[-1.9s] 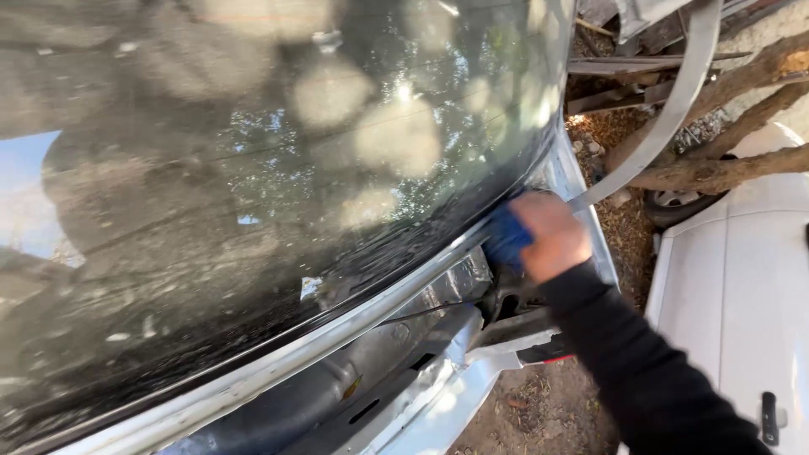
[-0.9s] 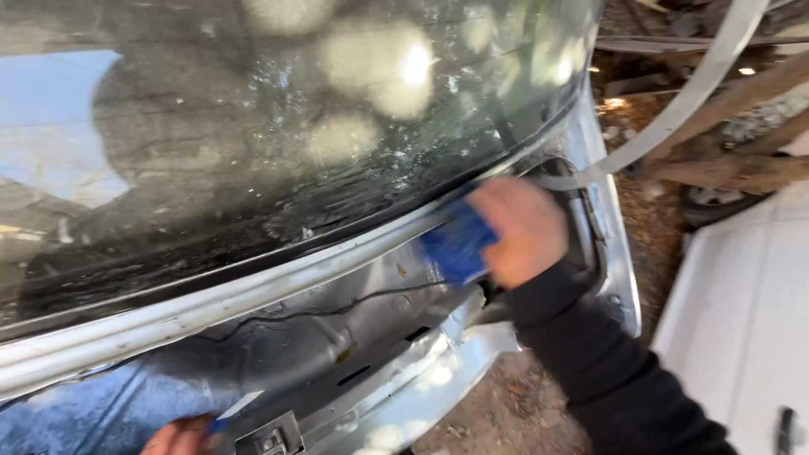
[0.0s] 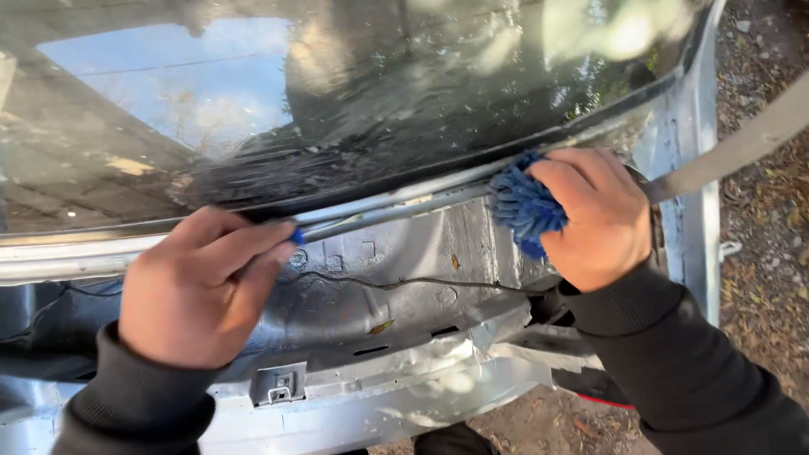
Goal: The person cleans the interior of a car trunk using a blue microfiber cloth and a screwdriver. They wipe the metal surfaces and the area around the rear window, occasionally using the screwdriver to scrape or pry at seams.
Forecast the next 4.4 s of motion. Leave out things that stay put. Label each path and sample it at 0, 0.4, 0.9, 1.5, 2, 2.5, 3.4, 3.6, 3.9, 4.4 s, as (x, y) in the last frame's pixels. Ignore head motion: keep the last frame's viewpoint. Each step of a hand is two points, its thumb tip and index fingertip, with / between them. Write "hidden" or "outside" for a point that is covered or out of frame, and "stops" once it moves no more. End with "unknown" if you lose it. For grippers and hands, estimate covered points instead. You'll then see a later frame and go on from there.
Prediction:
blue-handled screwdriver: (298, 235) (363, 218) (323, 233) (321, 230) (400, 212) (369, 221) (385, 212) (405, 210) (394, 214) hidden
left hand: (292, 252)/(299, 226) (349, 240)/(350, 221) (325, 243)/(323, 220) (318, 241)/(317, 221) (382, 229)/(383, 212) (374, 234)/(369, 228) (380, 223)/(372, 225) (398, 223)/(387, 227) (379, 234)/(375, 240) (397, 232)/(391, 235)
right hand: (540, 200)/(538, 169) (532, 196)/(530, 167) (546, 199)/(535, 169) (553, 204)/(534, 166) (550, 202)/(534, 166) (551, 210)/(531, 169) (552, 202)/(531, 163) (554, 203)/(533, 162) (554, 206)/(531, 163) (540, 193)/(522, 158)

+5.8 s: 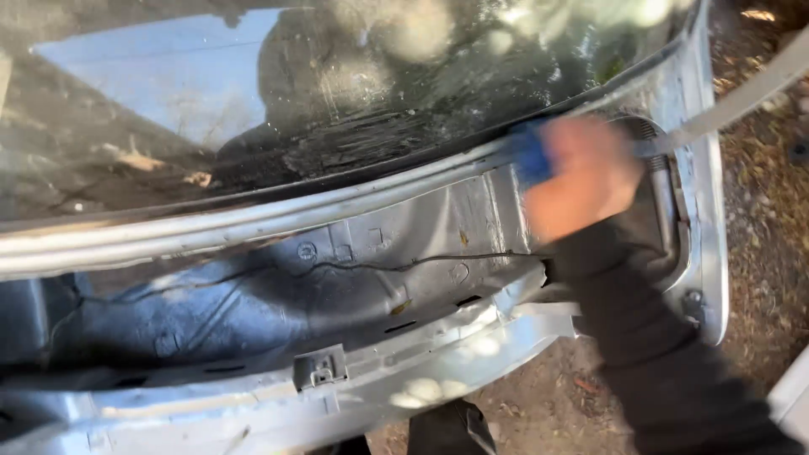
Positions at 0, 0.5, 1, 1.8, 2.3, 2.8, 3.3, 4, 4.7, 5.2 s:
blue microfiber cloth: (530, 153) (494, 181) (253, 367) (498, 404) (522, 401) (526, 402) (530, 400) (530, 398) stops
blue-handled screwdriver: hidden hidden hidden (395, 207) (412, 207) (418, 214) (421, 206) (411, 211) (417, 209) (423, 226)
right hand: (523, 180)/(524, 170) (508, 175)/(502, 157) (302, 365)/(279, 356) (495, 431)/(485, 394) (534, 423)/(517, 389) (536, 427)/(523, 390) (538, 422)/(525, 387) (537, 419)/(526, 382) stops

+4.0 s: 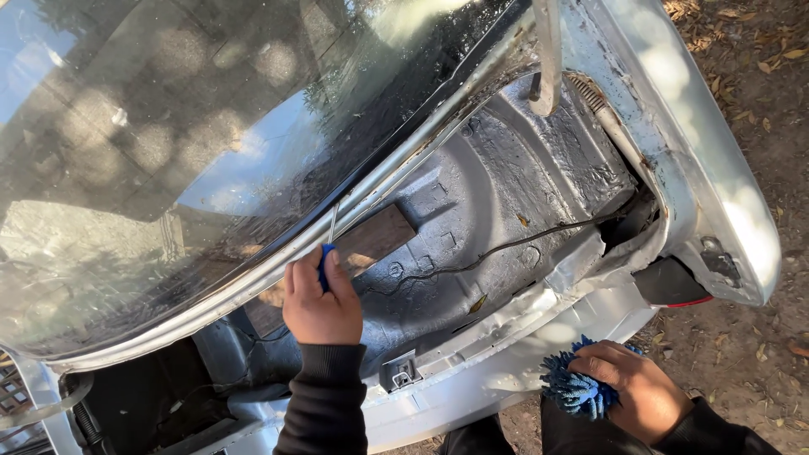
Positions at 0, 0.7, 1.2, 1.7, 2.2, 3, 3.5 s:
blue microfiber cloth: (582, 379) (580, 375) (583, 377) (587, 377) (573, 377) (595, 374) (562, 378)
blue-handled screwdriver: (329, 248) (332, 245) (345, 255) (335, 248) (403, 264) (338, 230) (462, 232)
left hand: (333, 253)/(321, 246) (337, 251)/(324, 244) (357, 263)/(346, 251) (340, 253)/(329, 245) (394, 273)/(386, 257) (340, 238)/(331, 231) (454, 244)/(448, 231)
right hand: (597, 402)/(569, 363) (597, 396)/(568, 361) (609, 397)/(574, 361) (608, 400)/(579, 360) (612, 396)/(567, 362) (613, 392)/(588, 356) (589, 394)/(556, 362)

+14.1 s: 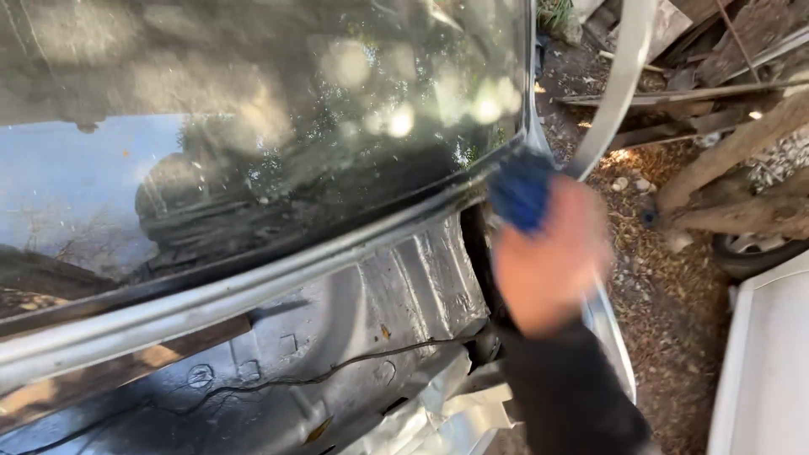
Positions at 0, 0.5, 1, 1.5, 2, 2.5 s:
blue microfiber cloth: (521, 190) (472, 204) (496, 210) (460, 227) (452, 236) (444, 241)
right hand: (510, 224)/(532, 193) (474, 202)/(470, 176) (504, 215)/(505, 186) (485, 219)/(478, 174) (491, 217)/(461, 183) (463, 221)/(441, 199)

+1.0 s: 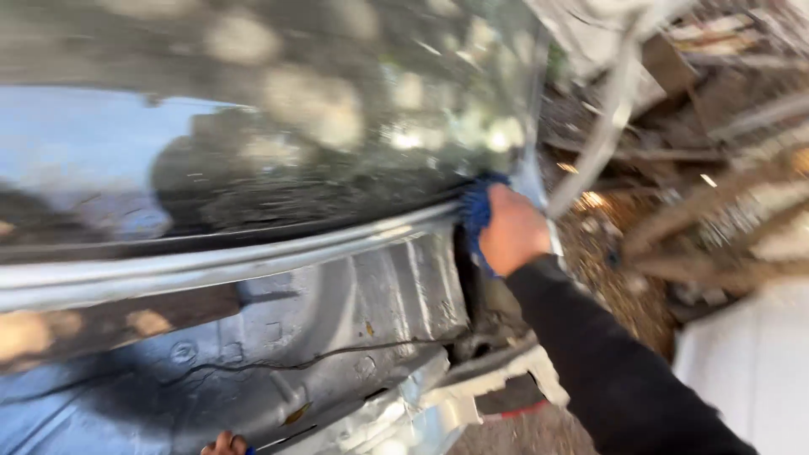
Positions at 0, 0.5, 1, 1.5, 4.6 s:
blue microfiber cloth: (478, 217) (449, 227) (441, 234) (434, 237) (350, 278)
left hand: (252, 446)/(237, 438) outside/(231, 447) outside outside unknown
right hand: (484, 222)/(487, 198) (469, 223)/(467, 184) (475, 221)/(453, 190) (451, 222)/(435, 202) (399, 266)/(380, 236)

